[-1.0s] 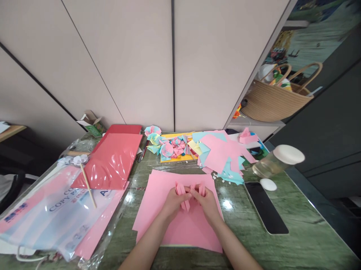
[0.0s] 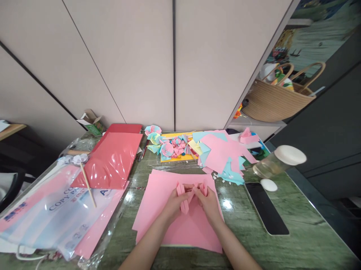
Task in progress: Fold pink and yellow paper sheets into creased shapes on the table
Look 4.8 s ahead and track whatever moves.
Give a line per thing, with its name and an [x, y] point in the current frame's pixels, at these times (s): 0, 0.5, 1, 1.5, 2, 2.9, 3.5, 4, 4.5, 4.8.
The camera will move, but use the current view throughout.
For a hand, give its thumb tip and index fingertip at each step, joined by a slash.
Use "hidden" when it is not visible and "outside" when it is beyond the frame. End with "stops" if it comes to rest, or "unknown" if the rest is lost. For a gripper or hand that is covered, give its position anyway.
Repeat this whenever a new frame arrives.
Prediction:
bunch of folded pink paper pieces: [185, 196] [187, 195] [186, 194] [189, 198] [188, 198] [188, 195] [185, 191] [191, 215] [190, 212] [181, 194]
left hand: [192, 192]/[195, 188] [190, 190]/[194, 182] [189, 192]/[194, 182] [187, 202]/[194, 180] [189, 204]/[194, 180] [184, 193]/[191, 182] [197, 193]/[197, 188] [198, 210]/[199, 209] [200, 208]/[198, 203] [196, 200]/[188, 186]
right hand: [194, 187]/[201, 195] [188, 195]/[190, 197] [189, 194]/[192, 193] [186, 197]/[186, 195] [185, 200]/[189, 201] [191, 195]/[192, 195] [190, 200]/[189, 180] [194, 190]/[187, 184] [195, 187]/[187, 189] [195, 187]/[184, 187]

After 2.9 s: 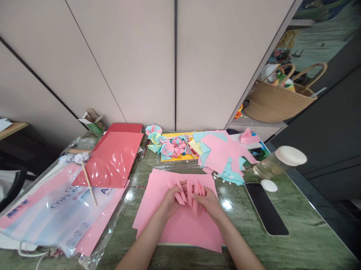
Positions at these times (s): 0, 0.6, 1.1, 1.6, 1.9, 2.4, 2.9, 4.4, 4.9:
bunch of folded pink paper pieces: [188, 194] [186, 190] [191, 214] [190, 211] [181, 193] [194, 209] [164, 178] [141, 170] [141, 170]
left hand: [184, 192]/[192, 182] [197, 192]/[197, 187] [198, 210]/[199, 208] [200, 207]/[198, 202] [196, 200]/[188, 185] [202, 209]/[197, 193] [172, 180]/[171, 178] [150, 217]/[150, 206] [180, 217]/[186, 212]
right hand: [191, 194]/[192, 195] [190, 200]/[190, 180] [194, 189]/[188, 184] [195, 186]/[187, 189] [195, 186]/[185, 186] [195, 189]/[185, 189] [201, 186]/[192, 184] [213, 218]/[216, 202] [197, 236]/[196, 210]

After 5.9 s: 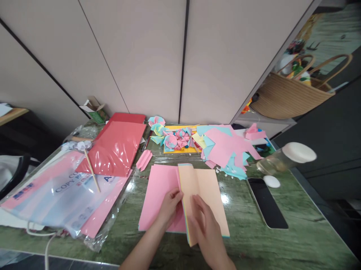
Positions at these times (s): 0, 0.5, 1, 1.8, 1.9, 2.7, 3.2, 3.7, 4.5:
left hand: [185, 192]/[187, 193] [186, 189]/[188, 192] [189, 189]/[192, 192] [192, 188]/[196, 191] [192, 188]/[195, 190] [191, 187]/[195, 191] [189, 189]/[190, 184] [194, 195]/[193, 187] [195, 197]/[195, 192]
right hand: [194, 217]/[196, 199] [200, 211]/[202, 194] [205, 211]/[208, 193] [217, 207]/[215, 193] [220, 206]/[217, 192] [219, 207]/[222, 193] [221, 208]/[219, 212] [213, 210]/[215, 217] [209, 210]/[211, 215]

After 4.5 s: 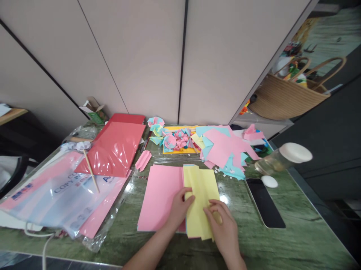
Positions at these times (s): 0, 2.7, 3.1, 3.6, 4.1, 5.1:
pink-topped stack of colored paper: [180, 199] [185, 201] [187, 202] [187, 203] [187, 203] [194, 213]
yellow paper sheet: [201, 202] [253, 165] [231, 150] [231, 163] stops
left hand: [194, 197]/[194, 192] [214, 220]/[213, 206] [153, 192]/[152, 183] [151, 186]/[149, 180] [154, 180]/[154, 183] [146, 205]/[146, 195]
right hand: [207, 210]/[210, 215] [278, 193]/[286, 187] [246, 164]/[248, 160] [252, 194]/[248, 187] [232, 190]/[232, 181] [232, 207]/[232, 203]

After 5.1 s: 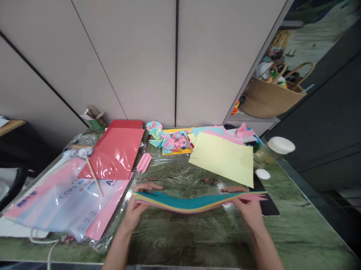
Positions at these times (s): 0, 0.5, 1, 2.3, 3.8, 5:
pink-topped stack of colored paper: [195, 204] [199, 201] [197, 186] [195, 188] [186, 194] [187, 189]
left hand: [151, 198]/[150, 191] [156, 198]/[151, 191] [162, 192]/[159, 187] [164, 193]/[159, 184] [159, 189]/[161, 184] [153, 185]/[153, 179]
right hand: [229, 196]/[229, 193] [230, 199]/[232, 193] [222, 195]/[224, 191] [219, 193]/[221, 188] [212, 182]/[210, 185] [249, 172]/[254, 169]

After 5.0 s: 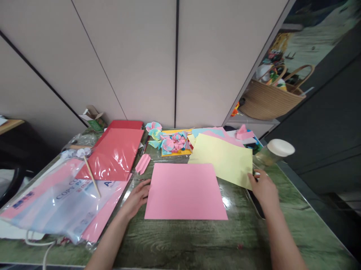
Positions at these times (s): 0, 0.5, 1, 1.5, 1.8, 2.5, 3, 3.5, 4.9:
yellow paper sheet: [223, 159] [226, 156] [269, 148] [197, 185] [188, 184] [188, 181] [183, 173] stops
left hand: [151, 186]/[152, 181] [157, 199]/[159, 190] [176, 213]/[182, 205] [180, 172]/[183, 169] [177, 181]/[178, 173] [174, 187]/[178, 177] [169, 189]/[174, 174] [176, 199]/[181, 183] [174, 194]/[174, 179]
right hand: [249, 174]/[254, 171] [256, 166]/[263, 157] [302, 177]/[337, 173] [205, 212]/[220, 200] [213, 213]/[227, 198] [214, 198]/[209, 201] [180, 170]/[179, 170] [176, 168]/[175, 168] [183, 191]/[182, 176]

